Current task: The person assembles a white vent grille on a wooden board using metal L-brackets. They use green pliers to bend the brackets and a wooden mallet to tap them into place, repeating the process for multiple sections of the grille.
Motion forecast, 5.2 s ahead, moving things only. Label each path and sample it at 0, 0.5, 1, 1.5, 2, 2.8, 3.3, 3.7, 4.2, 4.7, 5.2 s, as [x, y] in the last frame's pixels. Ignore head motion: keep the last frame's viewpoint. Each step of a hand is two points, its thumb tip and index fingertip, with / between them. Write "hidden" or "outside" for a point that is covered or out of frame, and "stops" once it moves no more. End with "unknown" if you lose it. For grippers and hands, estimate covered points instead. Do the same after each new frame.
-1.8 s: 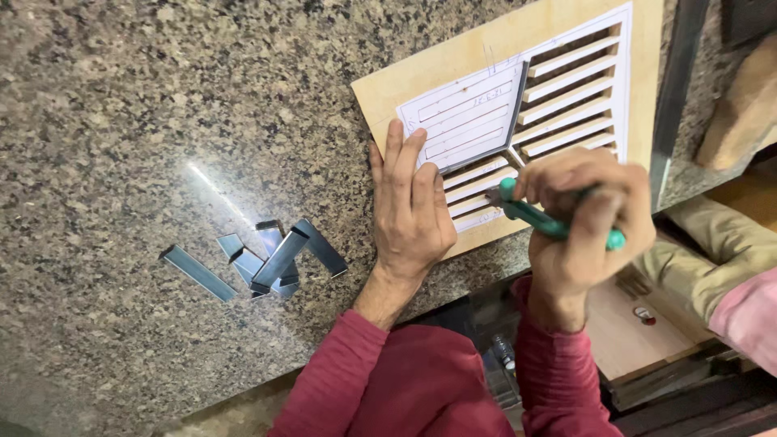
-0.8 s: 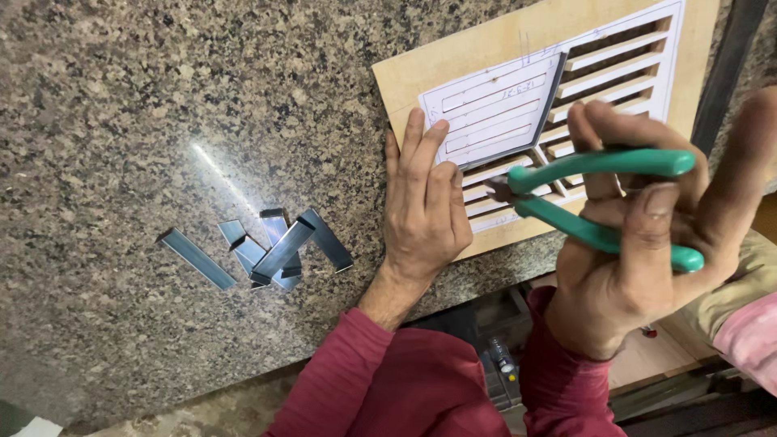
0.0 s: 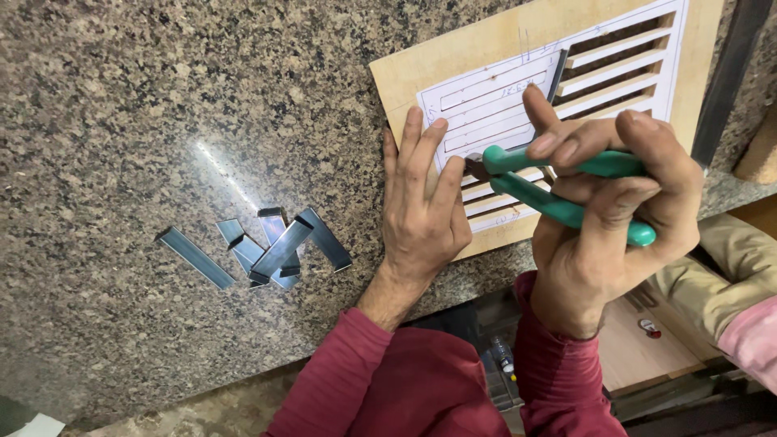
green-handled pliers: [540, 181] [524, 202] [544, 183] [543, 195] [549, 181] [598, 291] [615, 327] [647, 208] [597, 197] [578, 211] [578, 211]
blue steel L-bracket: [282, 249] [282, 249] [282, 249] [282, 249] [282, 249] [282, 249] [282, 249] [282, 249] [282, 249] [294, 241] [300, 267]
left hand: [448, 178]/[458, 157] [447, 170]/[453, 164] [447, 171]/[448, 168] [447, 170]/[450, 165] [449, 162]/[448, 165] [458, 166]/[458, 158] [487, 167]/[499, 157] [487, 165]/[482, 156] [457, 143]/[455, 126] [297, 259]/[281, 261] [314, 261]/[289, 253]
right hand: [638, 200]/[615, 136] [620, 255]/[582, 212] [695, 217]/[667, 149] [685, 238]/[618, 186] [704, 216]/[656, 152] [709, 335]/[678, 272] [699, 339]/[656, 282] outside/[725, 123] [680, 120]/[662, 118] [666, 143]/[665, 137] [641, 181]/[640, 169]

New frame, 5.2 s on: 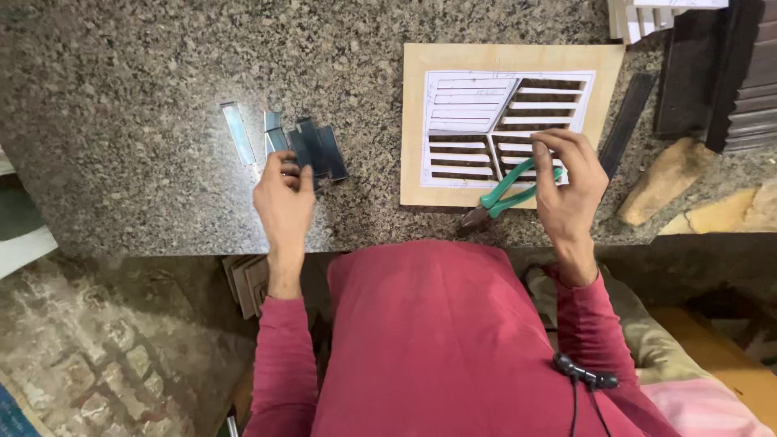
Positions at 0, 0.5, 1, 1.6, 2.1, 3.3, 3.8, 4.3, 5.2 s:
wooden mallet block: [667, 181] [667, 181] [667, 181] [667, 181] [667, 181] [667, 181] [667, 181] [667, 181] [596, 195]
blue steel L-bracket: [295, 164] [384, 175] [398, 168] [351, 169] [352, 188] stops
blue steel L-bracket: [313, 148] [313, 148] [313, 148] [313, 148] [327, 170] [450, 118] [438, 116] [461, 94] [482, 109]
left hand: [306, 169]/[291, 154] [394, 183]/[373, 150] [379, 171]/[373, 162] [274, 158]/[258, 147] [333, 176]/[330, 166] [416, 137]/[415, 117] [422, 144]/[421, 129] [422, 122]/[441, 103] [430, 126]/[453, 112]
right hand: [538, 146]/[538, 137] [421, 210]/[412, 188] [430, 173]/[430, 158] [373, 180]/[363, 161] [407, 186]/[406, 159] [479, 144]/[484, 129] [441, 171]/[436, 160] [562, 134]/[564, 127] [622, 205]/[617, 185]

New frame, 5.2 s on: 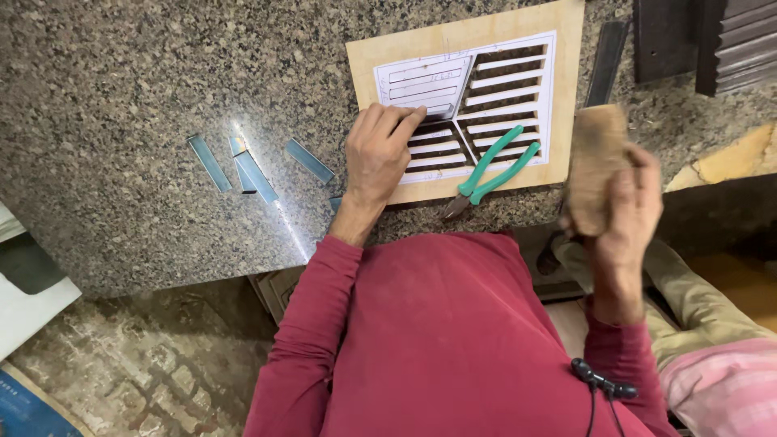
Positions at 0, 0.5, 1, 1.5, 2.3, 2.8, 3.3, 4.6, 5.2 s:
wooden mallet block: [596, 168] [464, 135] [490, 137] [468, 148] [434, 131] [423, 152] [472, 136] [652, 132] [652, 132]
left hand: [400, 128]/[420, 109] [409, 129]/[420, 117] [404, 134]/[415, 118] [403, 136]/[412, 114] [357, 147]/[352, 124] [358, 148]/[353, 125] [374, 142]/[366, 122] [388, 133]/[392, 110] [383, 135]/[395, 114]
right hand: [622, 179]/[617, 154] [468, 172]/[486, 123] [481, 162]/[509, 121] [471, 180]/[480, 138] [443, 171]/[443, 130] [429, 190]/[432, 152] [480, 180]/[486, 139] [477, 177]/[512, 137] [476, 168]/[517, 119]

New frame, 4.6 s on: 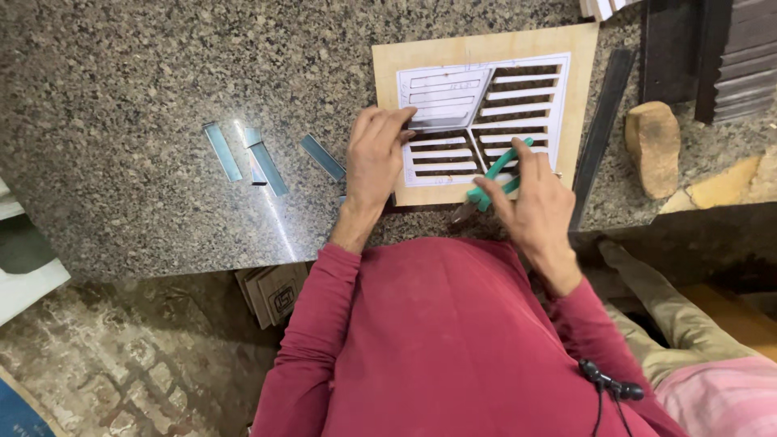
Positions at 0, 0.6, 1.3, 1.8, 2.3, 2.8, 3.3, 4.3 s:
green-handled pliers: [495, 181] [498, 171] [553, 193] [411, 192] outside outside outside outside
slotted wooden board with white template: [481, 119] [481, 119] [381, 69] [373, 55] [377, 79] stops
blue steel L-bracket: [342, 202] [342, 202] [342, 202] [218, 90] [231, 15] stops
left hand: [403, 133]/[410, 110] [398, 135]/[412, 115] outside [346, 16]/outside [397, 34]/[416, 4] [436, 75]/[418, 51] [444, 79]/[426, 61] [442, 82]/[424, 65]
right hand: [484, 181]/[519, 146] [483, 173]/[525, 129] [560, 166]/[578, 109] [423, 188]/[410, 157] [515, 37]/outside outside [535, 20]/outside [521, 16]/outside

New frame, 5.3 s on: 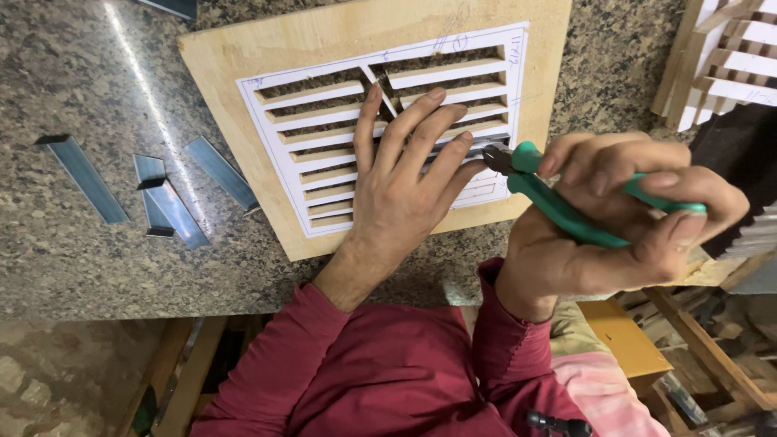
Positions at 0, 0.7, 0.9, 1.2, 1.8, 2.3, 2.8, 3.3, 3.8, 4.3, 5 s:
green-handled pliers: [573, 194] [566, 169] [569, 186] [585, 196] [598, 218] [562, 266] [587, 279] [585, 283] [589, 282] [565, 211] [501, 266]
long angled steel strip: [427, 209] [427, 209] [427, 209] [427, 209] [427, 209] [427, 209] [427, 209] [427, 209] [427, 209] [427, 209] [441, 197]
left hand: [480, 170]/[465, 143] [480, 174]/[465, 152] [481, 176]/[466, 158] [483, 181]/[467, 158] [477, 172]/[464, 155] [462, 170]/[454, 146] [389, 158]/[391, 135] [387, 162]/[385, 128] [399, 161]/[386, 122] [399, 162]/[386, 116] [397, 157]/[394, 103]
right hand: [690, 223]/[648, 187] [702, 120]/[604, 142] [739, 144]/[631, 144] [776, 173]/[671, 158] [748, 248]/[722, 191] [650, 324]/[648, 253] [678, 314]/[684, 233] [700, 314]/[691, 218] [654, 271]/[737, 223] [684, 226]/outside [578, 250]/[524, 215]

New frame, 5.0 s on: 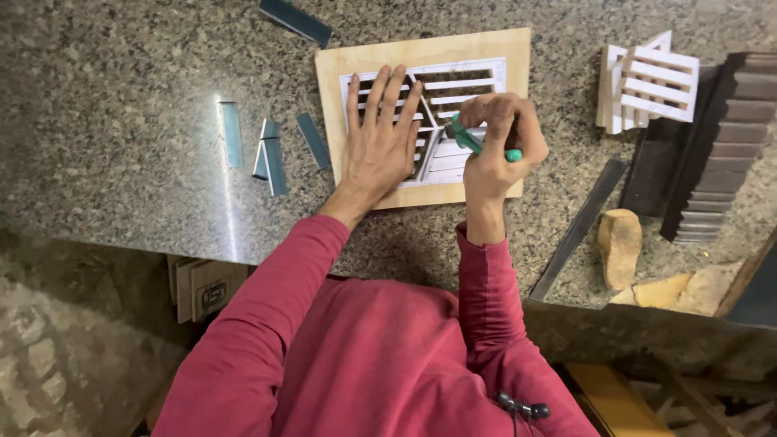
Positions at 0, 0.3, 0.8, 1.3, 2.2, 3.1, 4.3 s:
green-handled pliers: [474, 140] [472, 140] [527, 140] [669, 152] [544, 170] [521, 137] [513, 132]
long angled steel strip: [441, 130] [440, 134] [468, 139] [584, 135] [525, 104] stops
left hand: [414, 125]/[415, 85] [413, 125]/[413, 84] [414, 120]/[413, 79] [411, 126]/[409, 88] [442, 147]/[439, 124] [466, 152]/[455, 143] [465, 150]/[453, 144]
right hand: [507, 105]/[485, 113] [491, 105]/[475, 113] [599, 99]/[560, 105] outside/[761, 139] [579, 164]/[612, 150] [587, 146]/[556, 119] [574, 133]/[570, 113]

